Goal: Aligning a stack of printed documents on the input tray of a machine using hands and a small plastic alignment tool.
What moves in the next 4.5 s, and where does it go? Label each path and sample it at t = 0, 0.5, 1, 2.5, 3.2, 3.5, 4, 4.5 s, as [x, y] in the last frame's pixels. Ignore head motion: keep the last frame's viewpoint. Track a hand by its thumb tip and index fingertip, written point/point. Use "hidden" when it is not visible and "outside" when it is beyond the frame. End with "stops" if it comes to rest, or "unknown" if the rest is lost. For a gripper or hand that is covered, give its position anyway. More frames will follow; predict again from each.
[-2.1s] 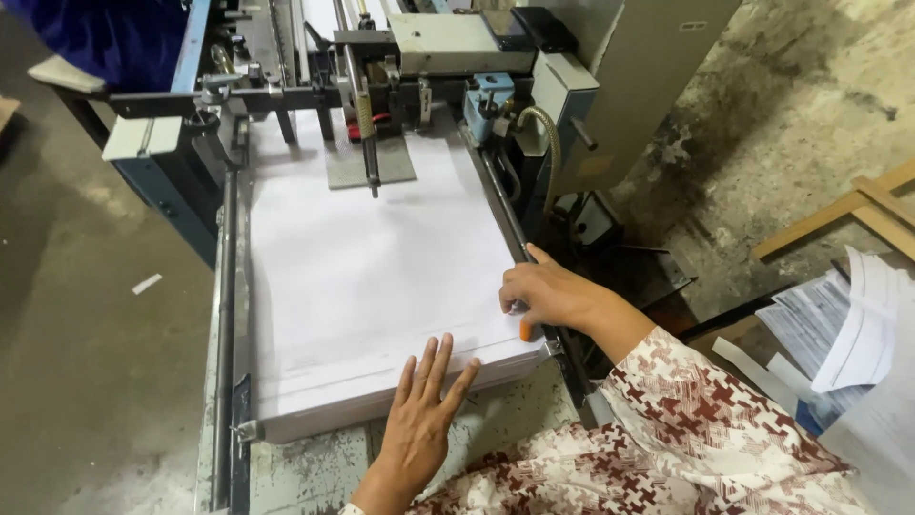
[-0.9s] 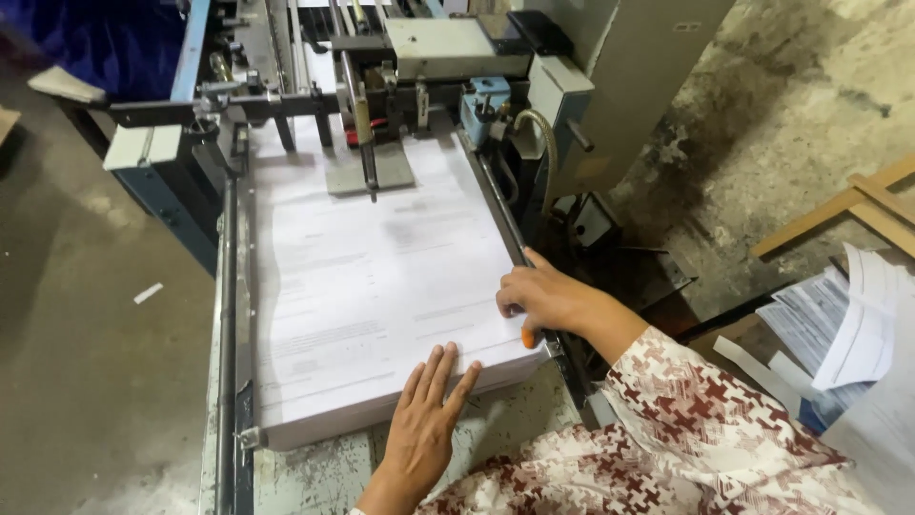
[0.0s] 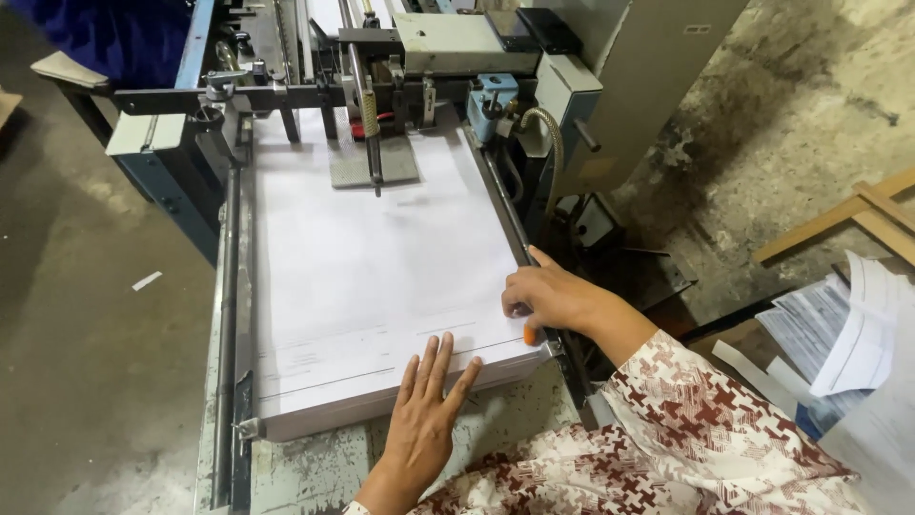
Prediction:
left hand: [426, 416]/[476, 357] [424, 416]/[476, 356] [425, 415]/[483, 360] [495, 434]/[485, 362] [499, 419]/[486, 359] [432, 420]/[482, 362] stops
right hand: [529, 344]/[518, 321] [527, 344]/[518, 320] [530, 344]/[519, 320] [512, 331]/[520, 316] [518, 334]/[523, 316] [524, 319]/[522, 319] [528, 341]/[522, 317] [526, 320]/[523, 322]

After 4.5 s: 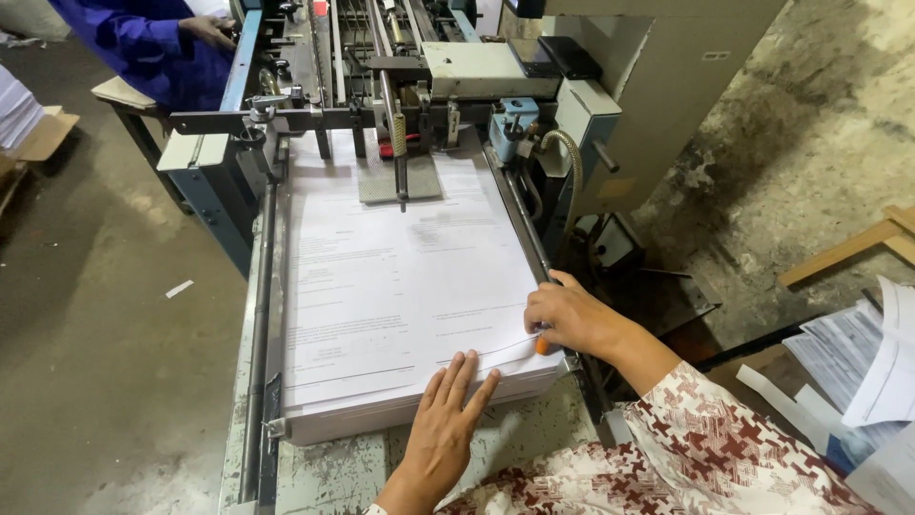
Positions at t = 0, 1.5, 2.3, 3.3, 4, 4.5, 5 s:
right hand: [542, 334]/[540, 337] [538, 346]/[536, 338] [539, 356]/[535, 335] [544, 362]/[533, 334] [533, 345]/[535, 336] [535, 354]/[534, 337] [537, 353]/[535, 339]

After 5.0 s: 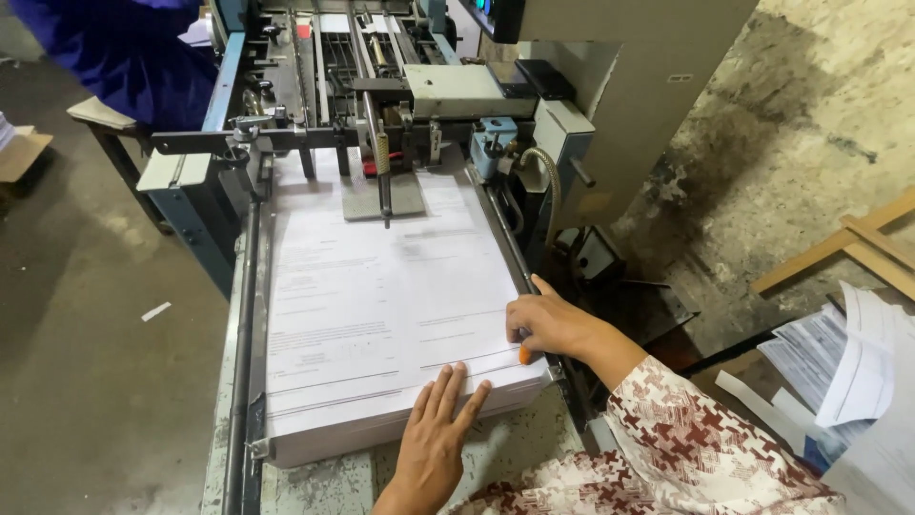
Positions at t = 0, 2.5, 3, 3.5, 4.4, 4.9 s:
stack of printed white sheets: [392, 305] [400, 288] [400, 288] [400, 288] [398, 305] [399, 304]
right hand: [521, 362]/[519, 348] outside outside [447, 16]/[450, 6] [528, 353]/[527, 337] [530, 354]/[529, 335]

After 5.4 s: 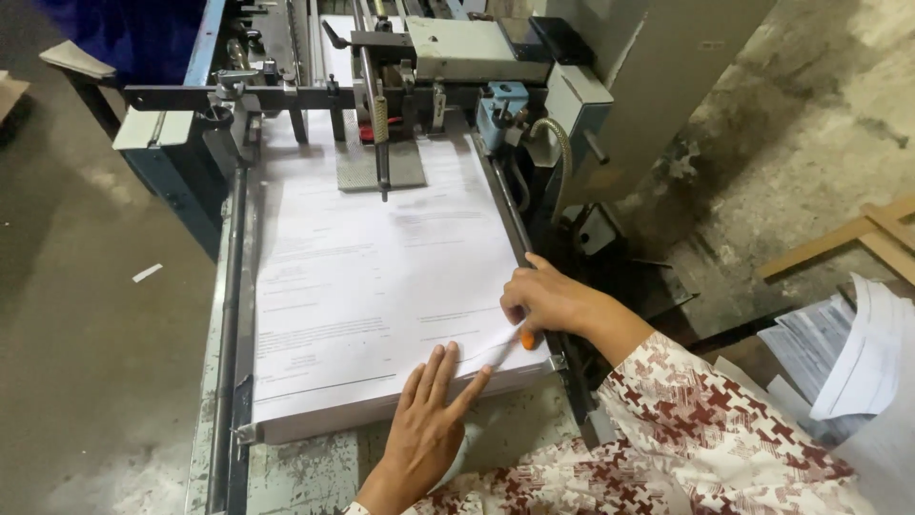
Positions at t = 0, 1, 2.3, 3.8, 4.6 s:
left hand: [447, 397]/[486, 368] [447, 417]/[482, 368] stops

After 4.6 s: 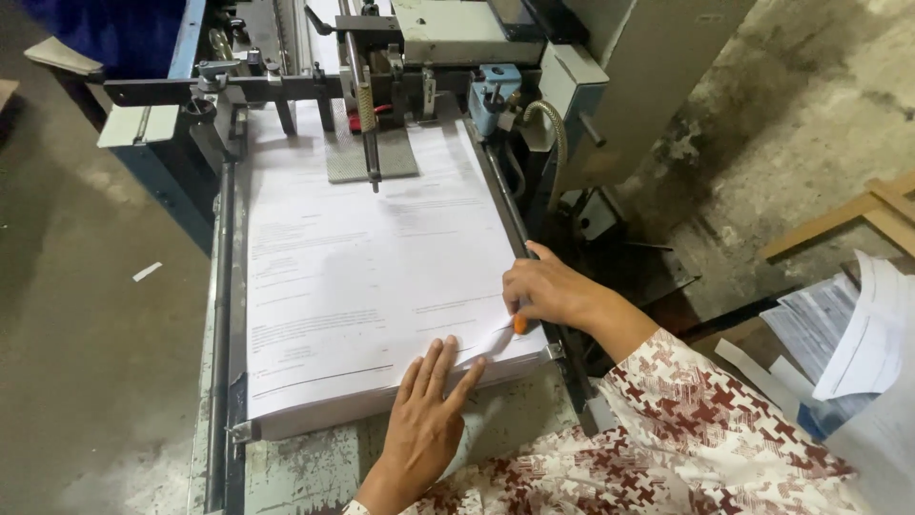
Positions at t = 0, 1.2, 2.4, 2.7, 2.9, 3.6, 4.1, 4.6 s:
right hand: [516, 326]/[520, 321] [531, 341]/[508, 307] [519, 324]/[524, 321] [531, 344]/[513, 317] [519, 332]/[521, 322] [519, 324]/[522, 320] [520, 332]/[520, 320] [525, 336]/[518, 320]

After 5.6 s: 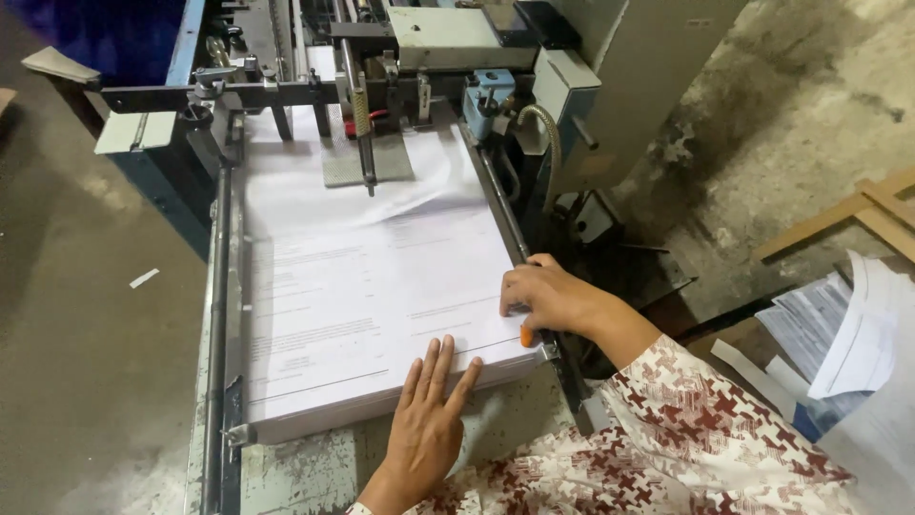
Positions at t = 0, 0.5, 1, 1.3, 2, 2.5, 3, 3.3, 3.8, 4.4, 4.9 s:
right hand: [525, 345]/[511, 321] [525, 347]/[513, 322] [521, 338]/[513, 321] [514, 335]/[515, 321] [516, 325]/[513, 321] [512, 326]/[511, 321] [512, 322]/[510, 317] [521, 343]/[508, 319] [520, 339]/[508, 320] [517, 328]/[517, 324] [520, 340]/[514, 325]

